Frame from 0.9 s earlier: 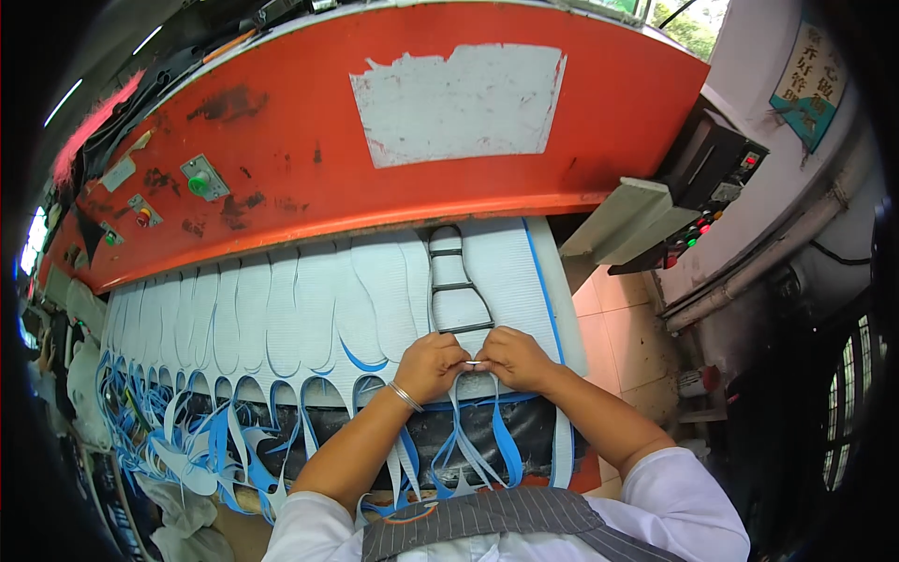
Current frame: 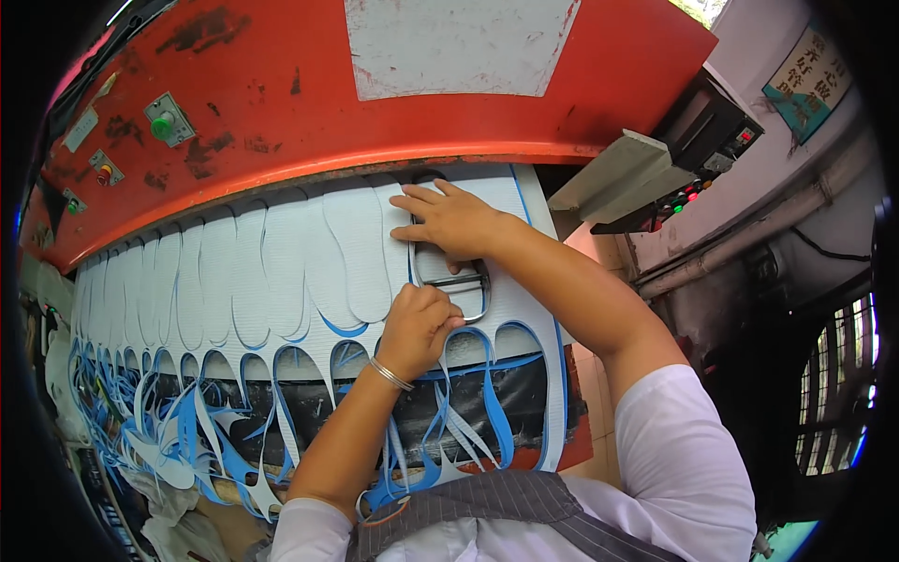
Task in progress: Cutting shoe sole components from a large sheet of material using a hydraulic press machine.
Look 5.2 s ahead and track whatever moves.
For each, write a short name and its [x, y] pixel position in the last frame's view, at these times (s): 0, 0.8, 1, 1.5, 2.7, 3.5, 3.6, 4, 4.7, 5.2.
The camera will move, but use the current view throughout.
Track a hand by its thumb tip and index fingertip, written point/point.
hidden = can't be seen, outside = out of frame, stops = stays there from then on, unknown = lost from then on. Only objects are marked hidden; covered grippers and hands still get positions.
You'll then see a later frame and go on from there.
sole-shaped metal cutting die: [448, 256] [531, 186] [507, 250] [499, 240] hidden hidden hidden hidden hidden [506, 249]
white and blue cut sole piece: [448, 264] [443, 234] [441, 254] [447, 254] hidden hidden hidden hidden hidden [475, 282]
large white and blue foam sheet: [288, 288] [288, 288] [288, 288] [288, 288] [288, 288] [288, 288] [288, 288] [288, 288] [213, 320] [285, 336]
sliding press tray with wooden handle: [309, 405] [309, 405] [309, 405] [309, 405] [309, 405] [309, 405] [309, 405] [309, 405] [260, 376] [302, 466]
left hand: [461, 322]/[455, 320] [479, 291]/[449, 293] [449, 229]/[446, 207] [449, 225]/[448, 198] [50, 295]/[42, 294] [83, 307]/[69, 322] [63, 317]/[52, 338] [127, 369]/[124, 354] [330, 436]/[319, 439] [495, 356]/[503, 334]
right hand: [458, 259]/[398, 236] [538, 165]/[536, 143] [522, 221]/[519, 215] [508, 330]/[513, 262] [91, 257]/[97, 229] [151, 397]/[147, 350] [105, 380]/[102, 338] [251, 431]/[270, 398] [358, 463]/[382, 433] [530, 326]/[533, 307]

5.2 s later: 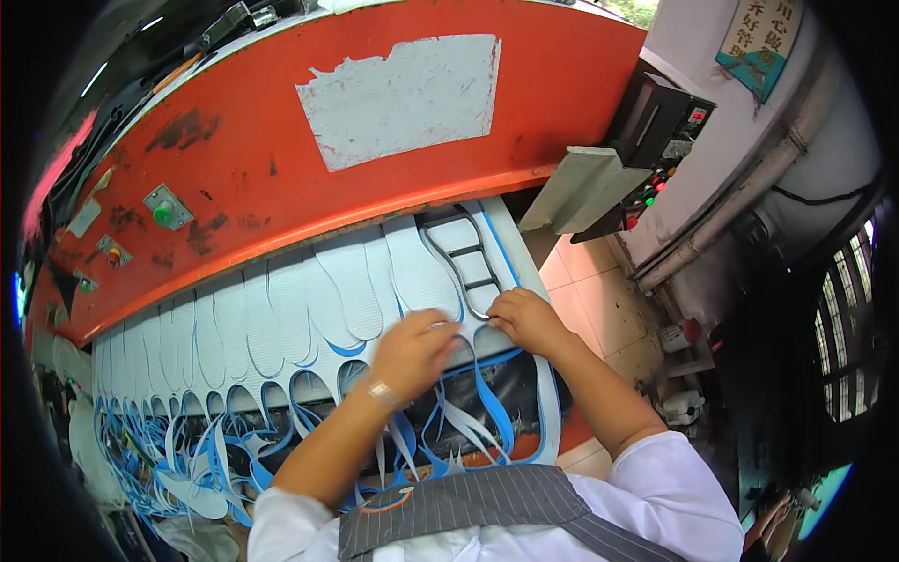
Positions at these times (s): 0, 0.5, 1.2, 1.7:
sole-shaped metal cutting die: [465, 260] [480, 281] [484, 276] [495, 268]
left hand: [455, 346]/[458, 328] [497, 354]/[501, 351] [509, 355]/[509, 350] [527, 355]/[521, 356]
right hand: [493, 321]/[493, 305] [508, 354]/[511, 350] [522, 358]/[524, 345] [537, 358]/[543, 351]

